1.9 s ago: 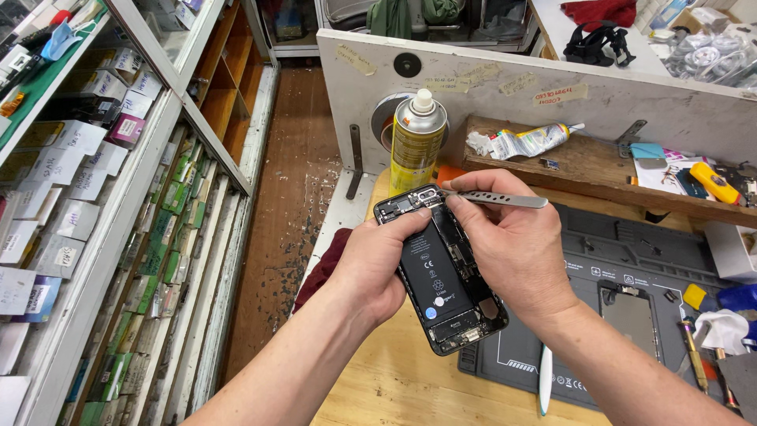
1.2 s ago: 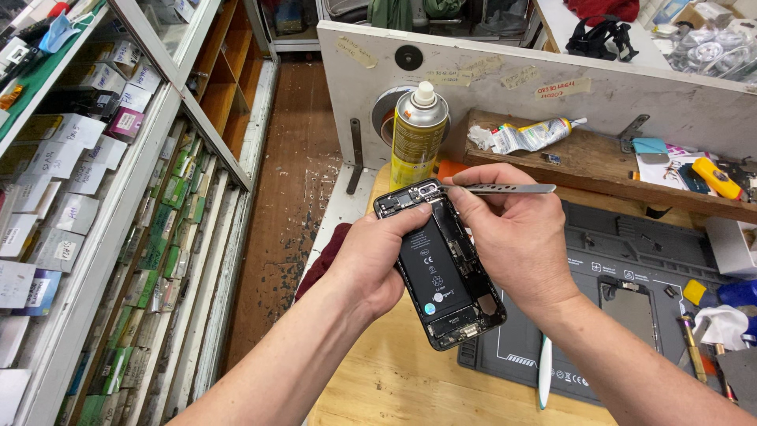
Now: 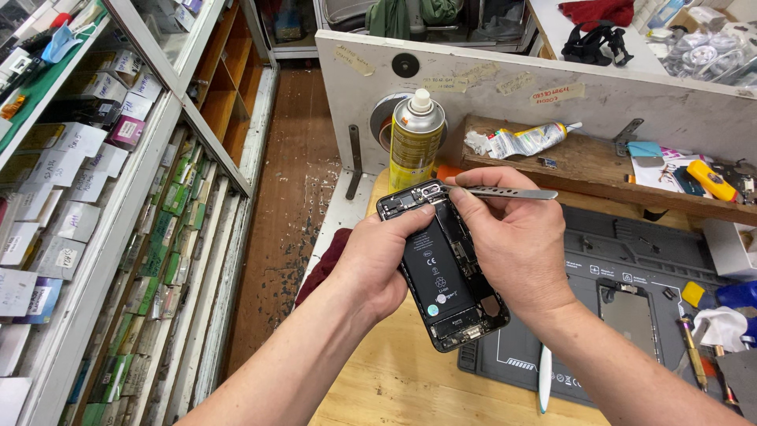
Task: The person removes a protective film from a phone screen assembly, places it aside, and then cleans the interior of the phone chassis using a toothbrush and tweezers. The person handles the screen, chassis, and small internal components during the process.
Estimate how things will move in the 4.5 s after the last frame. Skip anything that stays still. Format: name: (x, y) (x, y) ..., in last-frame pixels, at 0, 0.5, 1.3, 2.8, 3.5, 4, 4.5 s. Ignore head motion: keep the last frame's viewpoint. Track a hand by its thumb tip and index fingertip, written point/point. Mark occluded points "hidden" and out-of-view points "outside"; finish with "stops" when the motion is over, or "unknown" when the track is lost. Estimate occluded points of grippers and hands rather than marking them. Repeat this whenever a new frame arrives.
curved metal tweezers: (502, 192) (504, 191) (505, 192) (502, 197) (502, 196) (495, 203) (493, 209)

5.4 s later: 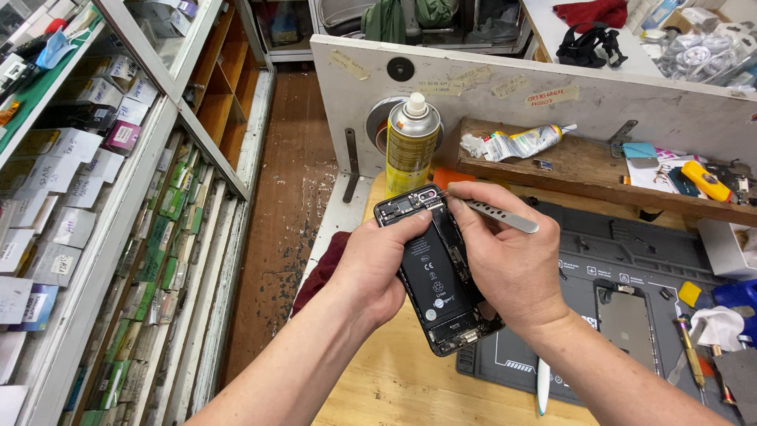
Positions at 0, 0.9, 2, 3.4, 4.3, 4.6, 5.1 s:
opened black phone chassis: (440, 270) (436, 271) (375, 292) (351, 273) (358, 278) (343, 282) (313, 294)
curved metal tweezers: (492, 212) (505, 208) (480, 288) (459, 359) stops
white and teal toothbrush: (543, 382) (543, 382) (543, 382) (393, 105) (398, 104) (384, 100) (271, 199)
left hand: (424, 213)/(431, 208) (425, 215)/(432, 209) (368, 241)/(375, 244) (349, 210)/(358, 217) (348, 213)/(363, 219) (327, 218)/(339, 224) (298, 230)/(307, 228)
right hand: (453, 204)/(451, 189) (459, 199)/(457, 185) (468, 305)/(491, 319) (430, 130)/(425, 107) (433, 125)/(428, 110) (430, 128)/(419, 85) (379, 198)/(355, 167)

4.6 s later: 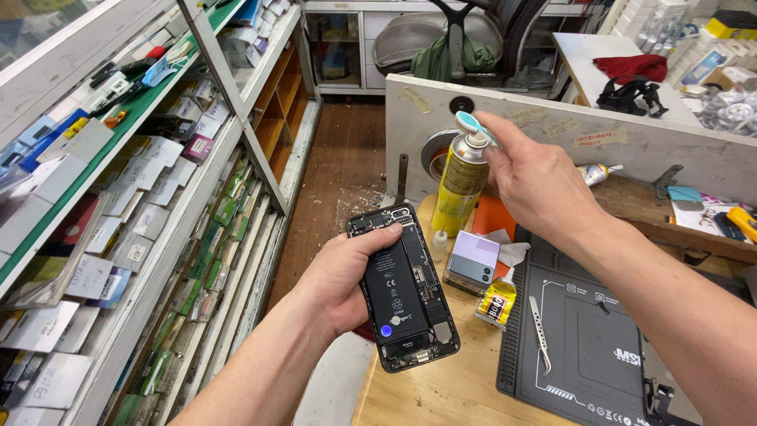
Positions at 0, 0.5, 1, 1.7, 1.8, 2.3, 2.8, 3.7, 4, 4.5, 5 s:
opened black phone chassis: (402, 288) (374, 296) (373, 289) (370, 280) (371, 284) (388, 291) (377, 276) (389, 288) (401, 292) (408, 309) (450, 311)
white and teal toothbrush: (478, 130) (411, 188) (402, 195) (380, 217) (417, 195) (379, 220) (422, 211) (432, 190) (445, 201) (593, 354) (574, 310)
left hand: (394, 228)/(402, 235) (367, 237)/(373, 236) (367, 229)/(372, 228) (359, 226)/(366, 224) (362, 228)/(368, 227) (368, 236)/(375, 235) (371, 223)/(376, 221) (375, 233)/(382, 233) (385, 234)/(392, 237) (403, 256)/(411, 261) (455, 257)/(463, 260)
right hand: (490, 159)/(482, 122) (442, 215)/(422, 186) (421, 223)/(402, 195) (407, 228)/(388, 194) (429, 221)/(413, 195) (405, 232)/(388, 201) (434, 232)/(417, 209) (449, 209)/(430, 182) (456, 222)/(447, 202) (580, 324)/(587, 313) (534, 344)/(547, 325)

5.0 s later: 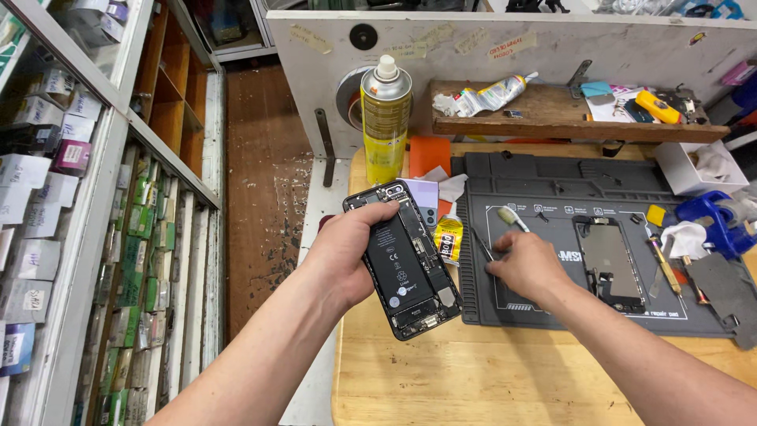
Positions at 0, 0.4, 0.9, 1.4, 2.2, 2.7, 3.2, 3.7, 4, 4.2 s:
opened black phone chassis: (401, 260) (434, 241) (430, 239) (432, 238) (432, 233) (431, 235) (436, 241) (457, 242) (464, 244) (467, 247)
curved metal tweezers: (483, 246) (548, 122) (504, 137) (479, 150) (473, 145) (476, 148) (484, 149) (536, 135) (557, 134) (566, 135)
left hand: (393, 204)/(403, 205) (404, 181)/(420, 179) (394, 185)/(410, 182) (400, 181)/(416, 178) (401, 176)/(418, 170) (400, 180)/(414, 175) (408, 187)/(420, 183) (433, 188)/(447, 186) (444, 188)/(456, 187) (448, 191)/(459, 190)
right hand: (489, 266)/(497, 246) (487, 149)/(484, 145) (460, 138)/(449, 130) (446, 172)/(442, 154) (450, 171)/(446, 153) (450, 166)/(447, 155) (465, 168)/(458, 161) (488, 174)/(482, 167) (498, 177)/(493, 170) (503, 179)/(497, 173)

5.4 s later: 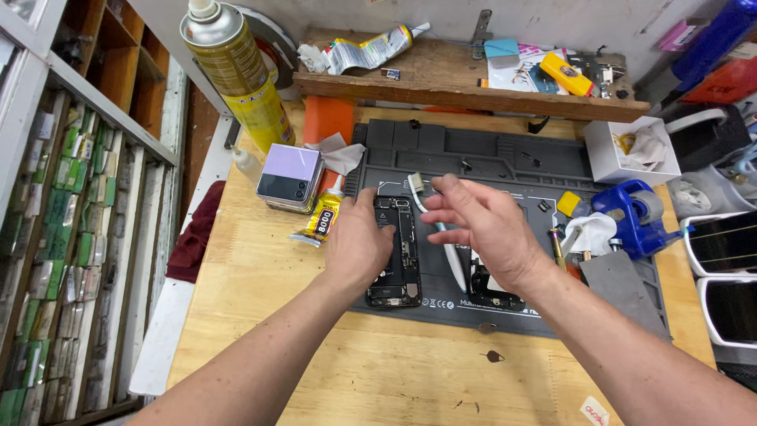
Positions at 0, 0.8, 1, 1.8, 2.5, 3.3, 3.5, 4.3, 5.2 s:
left hand: (390, 231)/(368, 189) (387, 240)/(363, 211) (387, 239)/(363, 207) (388, 238)/(363, 215) stops
right hand: (452, 185)/(432, 189) (419, 239)/(422, 217) (420, 231)/(424, 215) (413, 232)/(413, 215) (418, 235)/(416, 220) (417, 231)/(414, 216) (418, 232)/(416, 219) (412, 239)/(409, 219) (412, 238)/(406, 221)

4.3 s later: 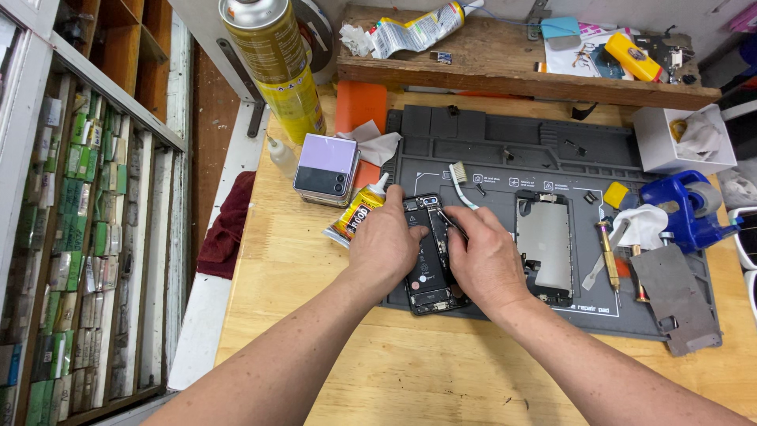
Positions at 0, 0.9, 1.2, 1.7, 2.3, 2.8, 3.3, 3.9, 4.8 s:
opened black phone chassis: (431, 253) (430, 254) (432, 255) (432, 281) stops
curved metal tweezers: (451, 221) hidden hidden (488, 161) (490, 166) (489, 179) (512, 202) (540, 211) (541, 225)
left hand: (425, 231)/(398, 206) (427, 231)/(399, 207) (426, 231)/(399, 206) (456, 177)/(457, 174) (481, 152)/(479, 151) (480, 163)/(479, 158) (500, 180)/(501, 188) (533, 189)/(535, 199) (539, 211)/(535, 201)
right hand: (451, 231)/(448, 210) (451, 230)/(444, 213) (457, 219)/(452, 201) (488, 184)/(487, 168) (493, 178)/(484, 170) (493, 197)/(479, 185) (516, 220)/(511, 221) (545, 232)/(537, 222) (537, 239)/(534, 234)

